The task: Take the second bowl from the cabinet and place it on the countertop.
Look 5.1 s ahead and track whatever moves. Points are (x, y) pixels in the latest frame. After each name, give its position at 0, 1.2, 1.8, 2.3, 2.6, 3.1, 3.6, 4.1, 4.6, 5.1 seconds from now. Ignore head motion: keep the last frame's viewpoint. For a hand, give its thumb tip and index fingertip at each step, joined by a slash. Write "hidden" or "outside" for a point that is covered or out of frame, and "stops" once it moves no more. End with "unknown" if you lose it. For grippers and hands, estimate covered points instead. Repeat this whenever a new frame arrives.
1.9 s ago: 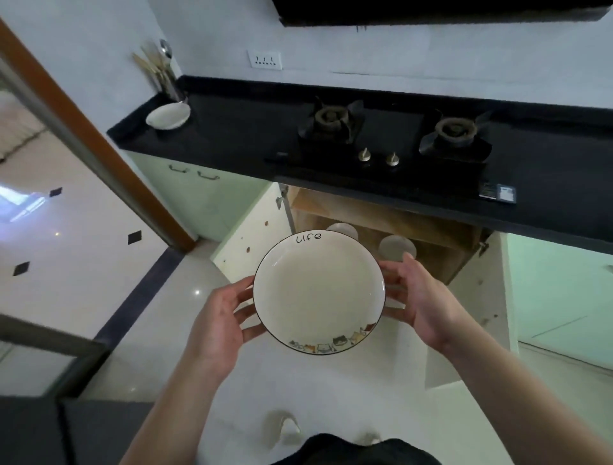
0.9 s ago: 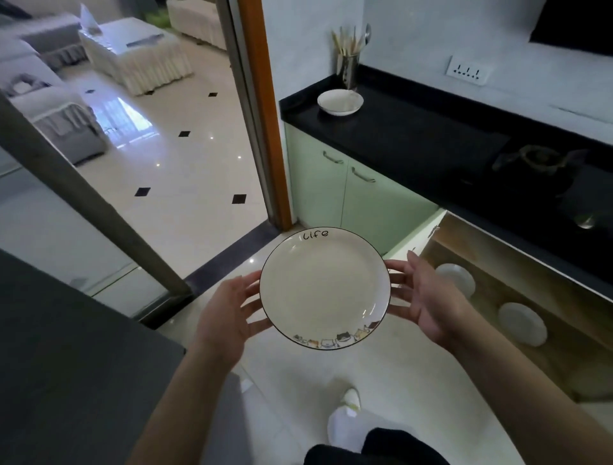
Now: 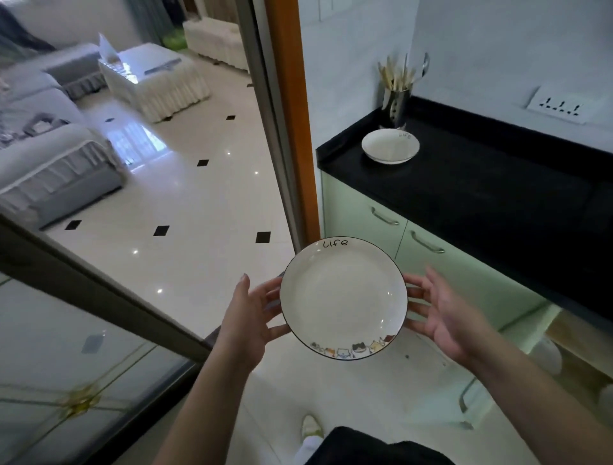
white shallow bowl with 'Life' lettering and cartoon cats: (344, 298) (450, 190) (466, 177) (488, 182) (492, 185) (496, 185) stops
left hand: (247, 276)/(287, 283) (407, 164)/(414, 176) (438, 154)/(442, 159) (457, 160)/(461, 167) (464, 159)/(462, 170) (465, 160)/(469, 166) (464, 166)/(468, 168) (455, 143)/(459, 154) (452, 150)/(450, 145) (415, 114)/(420, 111)
right hand: (422, 268)/(392, 279) (522, 188)/(496, 194) (523, 181)/(504, 194) (546, 184)/(526, 198) (551, 185)/(529, 201) (551, 190)/(533, 200) (554, 193)/(533, 198) (551, 191)/(548, 201) (514, 164)/(524, 163) (467, 147)/(482, 144)

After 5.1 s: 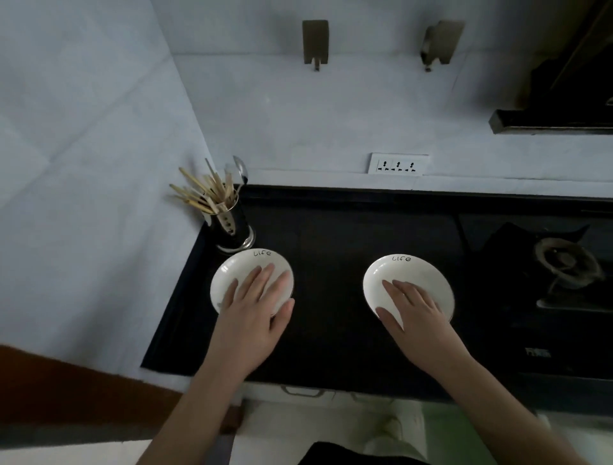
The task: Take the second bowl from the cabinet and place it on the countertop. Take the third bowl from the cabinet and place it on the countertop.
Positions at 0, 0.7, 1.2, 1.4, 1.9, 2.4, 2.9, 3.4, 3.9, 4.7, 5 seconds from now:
left hand: (288, 300)/(284, 271) (465, 402)/(459, 347) outside outside unknown
right hand: (380, 308)/(386, 281) outside unknown

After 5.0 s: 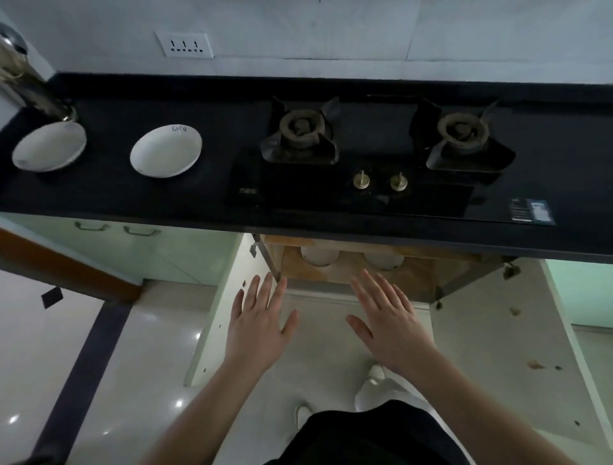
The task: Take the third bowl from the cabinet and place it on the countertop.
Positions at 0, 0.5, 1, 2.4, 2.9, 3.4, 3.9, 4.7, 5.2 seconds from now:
white shallow bowl with 'Life' lettering and cartoon cats: (320, 254) (320, 254) (320, 254) (320, 254) (320, 254) (320, 254) (320, 254) (320, 262) (321, 271)
left hand: (295, 309)/(281, 276) (317, 277)/(303, 259) (319, 268)/(309, 252) (317, 265)/(311, 247) (315, 277)/(314, 261) (317, 277)/(315, 262) (318, 276)/(319, 266) (302, 257)/(306, 258) (295, 259)/(306, 266)
right hand: (349, 315)/(354, 275) (342, 277)/(343, 254) (333, 269)/(335, 251) (337, 274)/(335, 256) (337, 269)/(332, 260) (325, 273)/(322, 260) (330, 276)/(324, 265) (338, 255)/(341, 249) (337, 257)/(333, 261)

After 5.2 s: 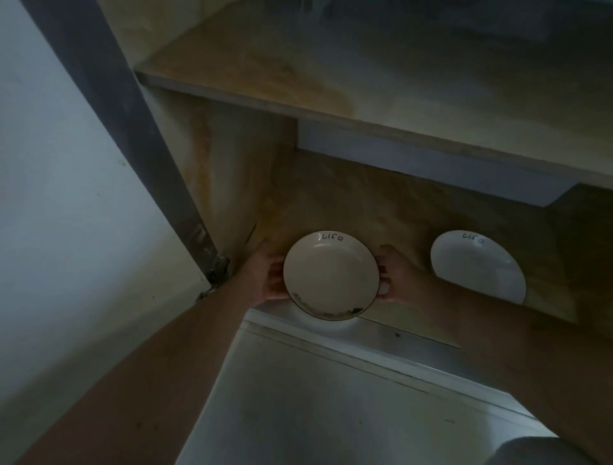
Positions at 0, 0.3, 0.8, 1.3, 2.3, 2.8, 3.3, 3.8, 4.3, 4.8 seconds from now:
left hand: (274, 235)/(295, 261) (266, 259)/(288, 272) (161, 380)/(219, 390) unknown
right hand: (375, 252)/(362, 261) (379, 261)/(364, 270) (434, 370)/(399, 371) unknown

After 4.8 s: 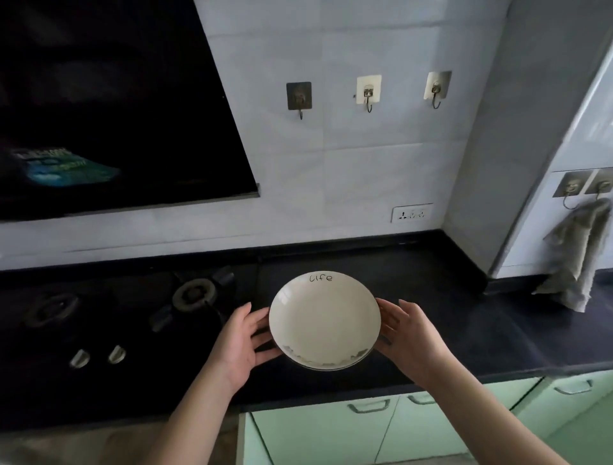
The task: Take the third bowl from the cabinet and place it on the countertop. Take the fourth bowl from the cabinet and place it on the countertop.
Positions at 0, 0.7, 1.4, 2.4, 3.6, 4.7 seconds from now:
white shallow bowl with 'Life' lettering and cartoon cats: (325, 320) (318, 333) (294, 315) (287, 306) stops
left hand: (250, 305)/(272, 309) (269, 327)/(282, 328) (256, 308)/(262, 307) (269, 310)/(262, 301) outside unknown
right hand: (397, 305)/(370, 303) (354, 318)/(344, 315) (334, 299)/(322, 306) (330, 299)/(333, 297) outside/(274, 441) unknown

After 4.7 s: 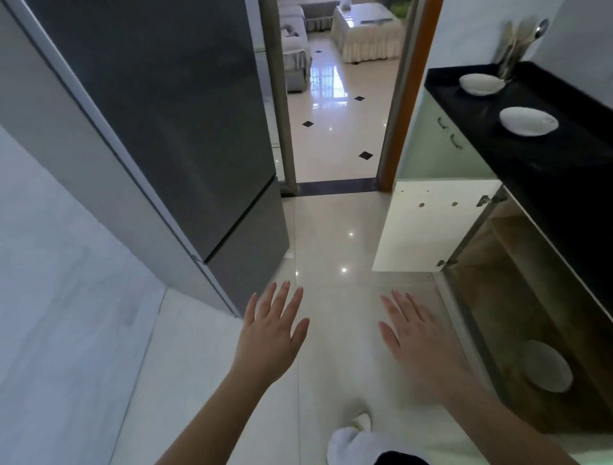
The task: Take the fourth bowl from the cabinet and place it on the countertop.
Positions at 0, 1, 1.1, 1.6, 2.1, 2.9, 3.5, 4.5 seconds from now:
left hand: (307, 317)/(299, 284) (450, 173)/(459, 166) (461, 174)/(474, 170) (530, 214)/(544, 215) (535, 249)/(546, 250) (530, 298)/(545, 295) (535, 312)/(548, 305) (520, 314)/(544, 309)
right hand: (380, 322)/(384, 297) (494, 206)/(509, 201) (498, 203)/(517, 200) (558, 250)/(590, 258) (563, 276)/(592, 281) (542, 320)/(562, 319) (545, 335)/(568, 334) (544, 359)/(557, 355)

